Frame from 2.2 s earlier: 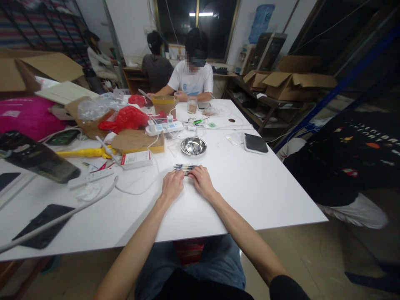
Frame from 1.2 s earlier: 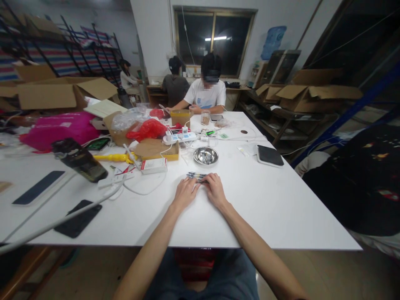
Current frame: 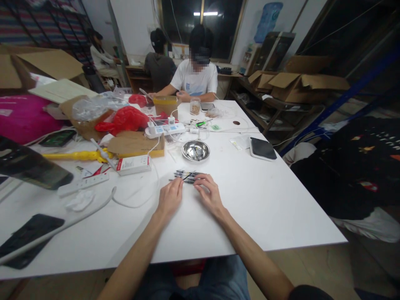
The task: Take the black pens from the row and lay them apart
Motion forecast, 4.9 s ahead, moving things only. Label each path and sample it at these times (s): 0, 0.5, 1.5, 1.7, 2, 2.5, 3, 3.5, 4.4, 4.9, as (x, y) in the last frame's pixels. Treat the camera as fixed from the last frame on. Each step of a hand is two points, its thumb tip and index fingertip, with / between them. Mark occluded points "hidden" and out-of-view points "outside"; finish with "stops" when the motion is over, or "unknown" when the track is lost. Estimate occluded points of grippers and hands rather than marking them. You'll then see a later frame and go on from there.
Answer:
black pen with clear barrel: (181, 182) (185, 188) (181, 210) (182, 210) (182, 212) (179, 219) (180, 220) (184, 220) (184, 219) (180, 221)
black pen grip section: (196, 182) (195, 187) (194, 197) (194, 197) (193, 201) (191, 197) (197, 193) (203, 189) hidden hidden
thin black pen refill: (186, 178) hidden hidden hidden hidden hidden (197, 213) stops
left hand: (182, 182)/(183, 184) (187, 187)/(188, 189) (182, 188)/(182, 188) (184, 190)/(184, 188) (184, 191)/(186, 189) (183, 196)/(186, 194) (184, 194)/(186, 193) (186, 195)/(187, 193) (182, 194)/(187, 191) (185, 196)/(188, 193)
right hand: (196, 185)/(193, 186) (190, 186)/(187, 186) (188, 199)/(185, 200) (189, 200)/(185, 200) (187, 205)/(185, 205) (186, 211)/(186, 212) (191, 200)/(191, 203) (200, 191)/(198, 190) (186, 214)/(187, 213) (194, 204)/(188, 209)

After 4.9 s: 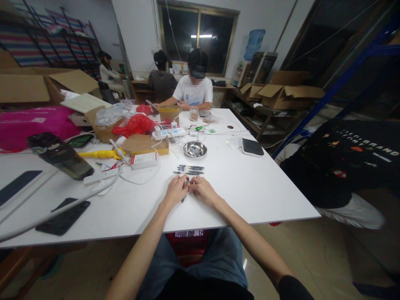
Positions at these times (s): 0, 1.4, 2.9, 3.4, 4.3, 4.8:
left hand: (187, 183)/(189, 181) (184, 172)/(187, 171) (188, 172)/(188, 175) (183, 173)/(186, 176) stops
right hand: (194, 189)/(190, 193) (196, 171)/(191, 169) (193, 170)/(193, 176) (191, 173)/(190, 172) (190, 174)/(187, 173) (190, 173)/(189, 176)

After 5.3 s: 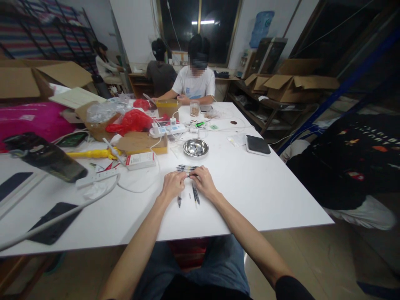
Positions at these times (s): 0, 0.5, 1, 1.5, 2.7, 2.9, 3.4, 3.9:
black pen with clear barrel: (188, 174) (187, 175) (188, 173) (169, 177) (176, 181) (176, 182) (179, 182) (180, 181)
black pen grip section: hidden (197, 175) (194, 173) (199, 176) (200, 185) (199, 193) stops
left hand: (183, 177)/(185, 181) (183, 177)/(185, 180) (187, 177)/(188, 176) (167, 178)/(170, 182) (174, 183)/(176, 186) (175, 184)/(177, 186) (178, 185)/(180, 187) (179, 184)/(181, 184)
right hand: (190, 176)/(189, 177) (195, 176)/(192, 176) (191, 176)/(188, 174) (195, 177)/(194, 177) (200, 184)/(198, 186) (198, 183)/(197, 185) (185, 173)/(184, 173) (189, 166)/(188, 169)

